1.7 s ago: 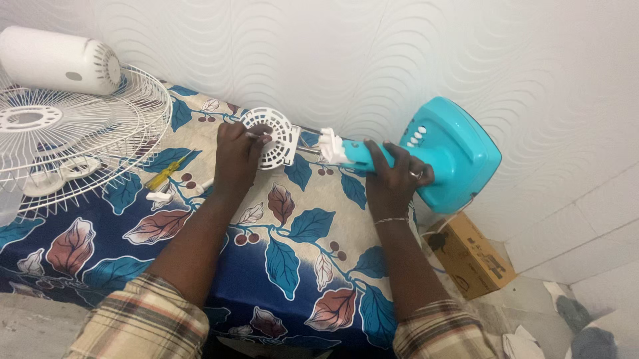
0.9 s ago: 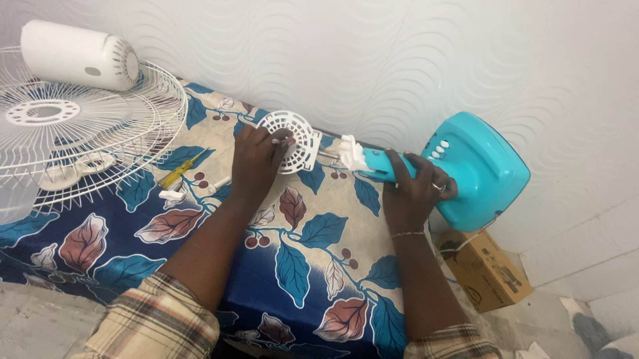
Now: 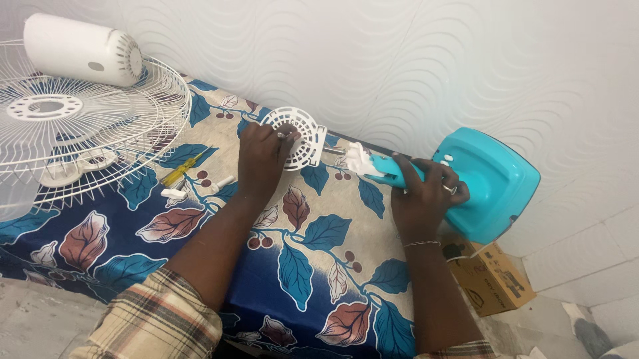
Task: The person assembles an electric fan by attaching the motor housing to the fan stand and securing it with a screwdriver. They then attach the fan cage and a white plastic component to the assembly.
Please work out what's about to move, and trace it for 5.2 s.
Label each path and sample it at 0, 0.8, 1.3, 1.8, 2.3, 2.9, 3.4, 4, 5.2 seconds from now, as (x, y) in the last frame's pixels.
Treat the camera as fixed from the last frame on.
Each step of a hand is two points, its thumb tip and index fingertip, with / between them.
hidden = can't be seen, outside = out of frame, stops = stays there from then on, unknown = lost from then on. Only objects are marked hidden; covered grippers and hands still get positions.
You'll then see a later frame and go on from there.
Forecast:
turquoise fan stand: (469, 183) (471, 185) (468, 173) (474, 178) (476, 180) (477, 182) (475, 182) (477, 185) (454, 174)
round white perforated motor housing: (294, 139) (294, 138) (295, 136) (293, 134) (297, 137) (298, 135) (298, 138) (300, 136) (303, 150)
left hand: (294, 136)/(294, 131) (296, 137)/(294, 132) (296, 135)/(293, 129) (295, 131)/(292, 126) (302, 136)/(297, 130) (301, 132)/(297, 127) (305, 137)/(299, 129) (305, 134)/(300, 131) (315, 162)/(308, 153)
right hand: (400, 178)/(396, 158) (402, 177)/(397, 156) (404, 176)/(385, 154) (409, 177)/(396, 153) (407, 172)/(398, 152) (411, 175)/(400, 153) (411, 177)/(398, 155) (411, 177)/(400, 154) (391, 177)/(372, 150)

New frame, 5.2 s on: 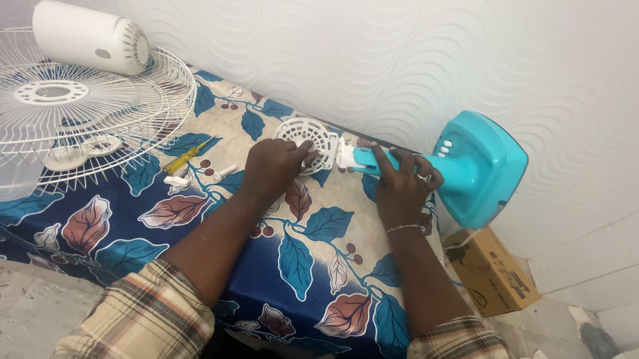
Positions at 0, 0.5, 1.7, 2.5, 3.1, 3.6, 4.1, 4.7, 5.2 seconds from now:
turquoise fan stand: (455, 173) (450, 170) (438, 172) (444, 174) (445, 162) (448, 172) (445, 180) (425, 163) (424, 163)
round white perforated motor housing: (306, 145) (305, 146) (307, 146) (302, 140) (291, 136) (288, 143) (285, 147) (272, 143) (266, 151)
left hand: (317, 157)/(310, 148) (308, 163)/(310, 147) (305, 163)/(310, 148) (306, 152)/(306, 139) (299, 140)/(293, 134) (298, 153)/(294, 139) (293, 153)/(293, 139) (287, 155)/(290, 148) (260, 163)/(267, 150)
right hand: (392, 174)/(375, 147) (370, 177)/(365, 148) (461, 154)/(488, 137) (480, 176)/(488, 165) (433, 207)/(472, 184) (448, 223)/(465, 212) (450, 213)/(449, 201) (427, 199)/(428, 184) (509, 209)/(521, 196)

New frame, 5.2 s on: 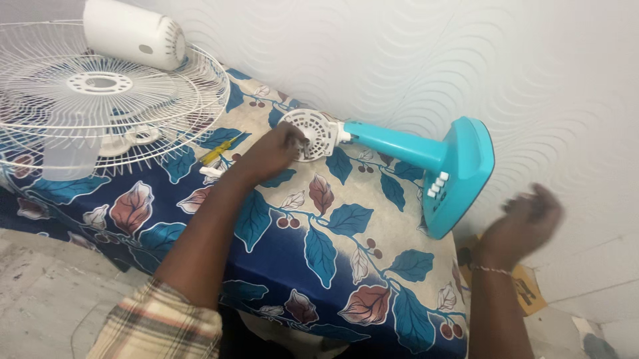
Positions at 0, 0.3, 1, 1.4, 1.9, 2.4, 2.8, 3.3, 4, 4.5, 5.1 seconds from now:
round white perforated motor housing: (308, 135) (307, 133) (307, 133) (307, 133) (304, 121) stops
left hand: (294, 149)/(301, 138) (282, 157)/(293, 141) (318, 123)/(316, 110) (329, 122)/(335, 110) (305, 118)/(307, 99) (305, 119)/(306, 103) (309, 136)/(305, 102) (312, 136)/(303, 102) (307, 121)/(305, 103) (303, 122)/(304, 101) (291, 114)/(302, 103)
right hand: (521, 198)/(532, 186) (398, 186)/(401, 178) (320, 128)/(323, 119) (341, 125)/(343, 121) (318, 139)/(320, 135) (315, 141)/(317, 137) (314, 139)/(318, 137) (312, 140)/(317, 136) (310, 159)/(311, 156) (308, 158)/(321, 155) (317, 163)/(319, 157)

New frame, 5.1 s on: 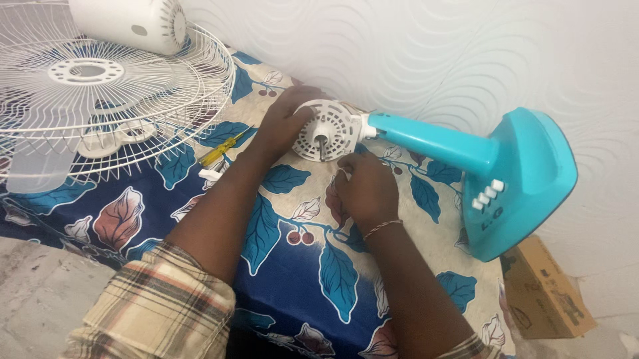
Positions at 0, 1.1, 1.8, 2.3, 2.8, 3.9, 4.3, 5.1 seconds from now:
yellow screwdriver: (223, 149) (212, 159) (245, 178) (340, 157) (333, 158) (323, 155) (326, 152) (332, 133)
left hand: (310, 114)/(324, 101) (321, 115)/(324, 102) (312, 109)/(315, 98) (315, 120)/(324, 103) (315, 128)/(324, 103) (315, 126)/(325, 102) (316, 124)/(322, 100) (317, 120)/(323, 99)
right hand: (339, 173)/(342, 165) (225, 153)/(218, 148) (252, 177)/(236, 156) (330, 157)/(332, 146) (323, 163)/(323, 149) (313, 162)/(316, 144) (317, 153)/(335, 154) (335, 147)/(342, 144)

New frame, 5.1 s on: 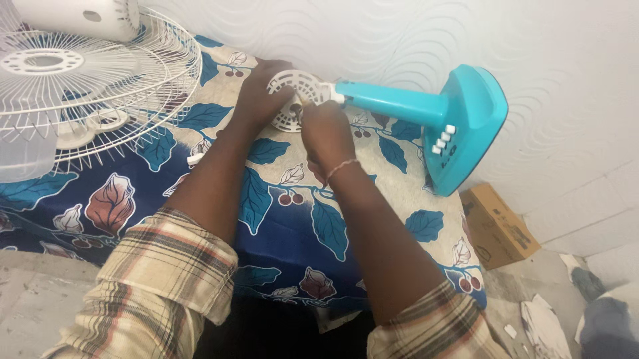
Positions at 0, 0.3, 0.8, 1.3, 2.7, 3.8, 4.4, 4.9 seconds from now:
yellow screwdriver: (304, 103) (309, 109) (301, 105) (308, 113) (310, 112) (309, 119) (301, 118) (304, 109)
right hand: (307, 115)/(314, 111) (304, 118)/(318, 112) (297, 113)/(313, 120) (310, 119)/(317, 119) (324, 122)/(324, 124) (310, 128)/(320, 125) (315, 125)/(299, 135) (307, 119)/(312, 123)

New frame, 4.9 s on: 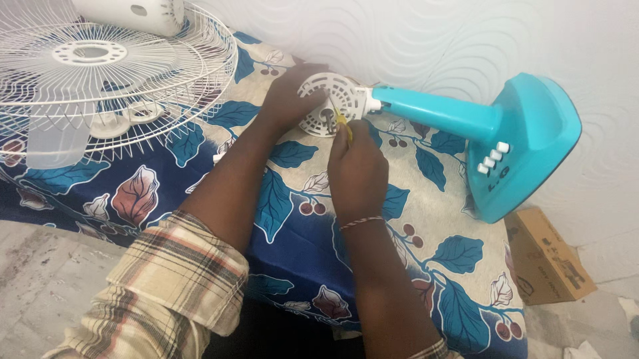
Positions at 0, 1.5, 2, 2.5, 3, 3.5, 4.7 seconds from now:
yellow screwdriver: (340, 120) (391, 113) (378, 169) hidden hidden hidden hidden
left hand: (322, 96)/(326, 69) (323, 103)/(324, 69) (328, 101)/(327, 73) (334, 85)/(326, 77) stops
right hand: (343, 130)/(348, 135) (394, 125)/(396, 128) (366, 171)/(379, 162) (355, 148)/(347, 142) (355, 138)/(354, 138) (351, 142)/(347, 141) (344, 118)/(348, 114)

